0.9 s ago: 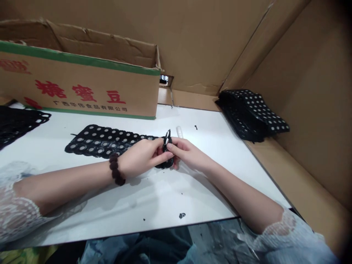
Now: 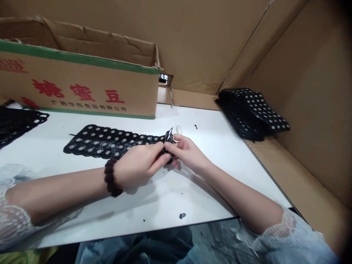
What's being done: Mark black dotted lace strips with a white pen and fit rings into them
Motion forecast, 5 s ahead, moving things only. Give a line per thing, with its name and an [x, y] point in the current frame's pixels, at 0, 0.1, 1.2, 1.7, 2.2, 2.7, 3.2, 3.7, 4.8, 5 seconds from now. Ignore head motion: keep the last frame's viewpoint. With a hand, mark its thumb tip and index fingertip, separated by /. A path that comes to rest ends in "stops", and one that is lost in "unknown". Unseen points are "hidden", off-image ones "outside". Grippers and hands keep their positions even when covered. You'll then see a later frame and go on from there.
black dotted lace strip: [120, 144] [120, 144] [120, 143] [127, 147] [121, 144] [130, 150] [122, 143] [133, 152] [130, 147] [123, 143]
bunch of black fabric scraps: hidden hidden hidden [146, 133] [144, 128] [143, 123] [143, 123] [143, 123] [150, 129] [152, 133]
left hand: [167, 155]/[161, 159] [169, 156]/[162, 158] [166, 155]/[158, 154] [150, 138]/[147, 143] [164, 162]/[156, 164] [145, 131]/[141, 141] [162, 154]/[156, 151] [144, 128]/[144, 128] [148, 128]/[151, 128] [155, 135]/[157, 134]
right hand: [163, 143]/[168, 147] [163, 144]/[168, 146] [167, 149]/[171, 144] [170, 153]/[172, 142] [168, 152]/[169, 142] [171, 155]/[169, 141] [166, 156]/[166, 142] [170, 155]/[168, 142] [169, 145]/[168, 142] [170, 136]/[171, 140]

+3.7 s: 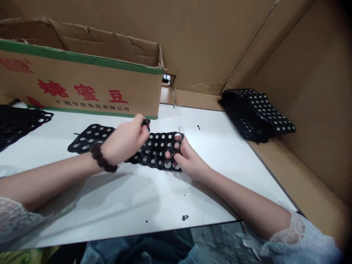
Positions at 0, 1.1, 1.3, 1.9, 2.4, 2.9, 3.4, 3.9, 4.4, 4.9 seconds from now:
black dotted lace strip: [135, 152] [133, 147] [126, 143] [124, 144] [124, 145] [136, 149] [133, 149] [139, 156] [145, 158] [142, 150]
bunch of black fabric scraps: [146, 123] [153, 129] [155, 133] [161, 132] [166, 138] [142, 105] hidden hidden hidden hidden
left hand: [147, 128]/[147, 128] [151, 128]/[154, 129] [158, 135]/[160, 135] [163, 135]/[167, 135] [166, 140]/[172, 138] [143, 109]/[147, 108] [119, 31]/[107, 17] [167, 151]/[159, 147] [154, 130]/[148, 137] [157, 133]/[153, 142]
right hand: [173, 156]/[171, 142] [172, 145]/[171, 143] [173, 136]/[174, 141] [173, 140]/[177, 144] [170, 143]/[173, 138] [176, 140]/[174, 137] [170, 146]/[172, 147] [170, 147]/[169, 153] [168, 144]/[171, 152] [171, 141]/[173, 149]

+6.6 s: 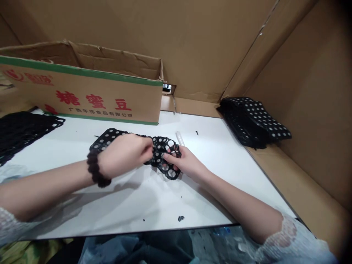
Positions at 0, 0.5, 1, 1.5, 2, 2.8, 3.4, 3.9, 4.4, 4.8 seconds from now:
black dotted lace strip: [143, 149] [138, 144] [137, 151] [140, 149] [138, 154] [141, 157] [138, 155] [141, 162] [138, 154] [138, 149]
left hand: [150, 147]/[143, 154] [162, 161]/[157, 166] [104, 45]/[102, 43] [165, 156]/[156, 154] [113, 83]/[115, 80] [163, 145]/[164, 144] [114, 64]/[110, 55] [164, 143]/[160, 145] [95, 41]/[86, 37] [165, 170]/[155, 166]
right hand: [163, 155]/[166, 155] [162, 157]/[167, 152] [167, 158]/[168, 153] [166, 159]/[166, 152] [167, 159]/[167, 151] [165, 158]/[162, 147] [166, 160]/[162, 148] [166, 158]/[160, 148] [166, 160]/[164, 152] [161, 165]/[164, 155]

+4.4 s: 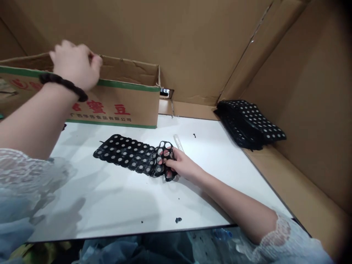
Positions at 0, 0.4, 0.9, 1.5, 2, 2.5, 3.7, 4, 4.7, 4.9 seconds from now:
black dotted lace strip: [136, 157] [136, 152] [136, 158] [138, 154] [142, 156] [138, 159] [137, 159] [142, 164] [139, 159] [139, 159]
left hand: [97, 53]/[88, 49] [163, 172]/[153, 168] [146, 135]/[143, 134] [161, 164]/[155, 163] [148, 147]/[149, 150] unknown
right hand: [164, 162]/[162, 155] [159, 167]/[162, 158] [158, 167]/[163, 162] [158, 164]/[159, 163] [157, 164]/[160, 162] [159, 156]/[163, 157] [159, 154]/[159, 152] [160, 155]/[156, 151] [164, 154]/[159, 155] [162, 156]/[158, 156]

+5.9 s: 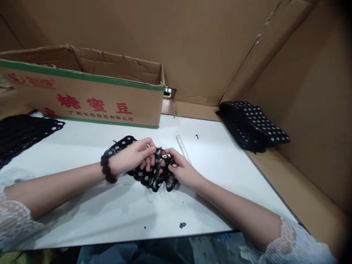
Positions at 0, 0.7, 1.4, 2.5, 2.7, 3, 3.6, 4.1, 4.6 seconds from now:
black dotted lace strip: [146, 168] [144, 161] [147, 166] [149, 167] [147, 159] [149, 163] [152, 164] [155, 163] [151, 163]
left hand: [159, 148]/[156, 153] [117, 83]/[116, 76] [158, 157]/[155, 164] [154, 167]/[147, 172] [157, 177]/[147, 176] [153, 159]/[147, 166] [147, 142]/[138, 136] [149, 147]/[139, 155] [135, 99]/[135, 95]
right hand: [165, 164]/[161, 156] [168, 162]/[163, 157] [161, 164]/[161, 166] [157, 175]/[164, 176] [156, 174]/[157, 176] [158, 168]/[157, 173] [158, 169]/[161, 171] [158, 174]/[161, 176] [160, 172]/[160, 170]

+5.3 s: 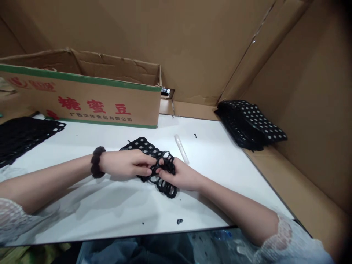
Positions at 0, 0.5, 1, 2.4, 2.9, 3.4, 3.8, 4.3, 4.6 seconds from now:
black dotted lace strip: [151, 164] [149, 161] [151, 161] [154, 163] [166, 167] [156, 167] [155, 173] [148, 172] [147, 174]
left hand: [153, 172]/[144, 175] [130, 115]/[128, 120] [128, 97]/[129, 89] [101, 63]/[96, 65] [159, 157]/[165, 153] [142, 144]/[147, 142] [151, 155]/[152, 151] [90, 86]/[93, 85] [102, 71]/[94, 70]
right hand: [160, 173]/[159, 174] [162, 167]/[159, 168] [160, 169]/[160, 163] [164, 180]/[161, 169] [196, 163]/[197, 157] [156, 154]/[157, 156] [152, 156]/[154, 160] [151, 161]/[155, 165] [148, 169]/[152, 170]

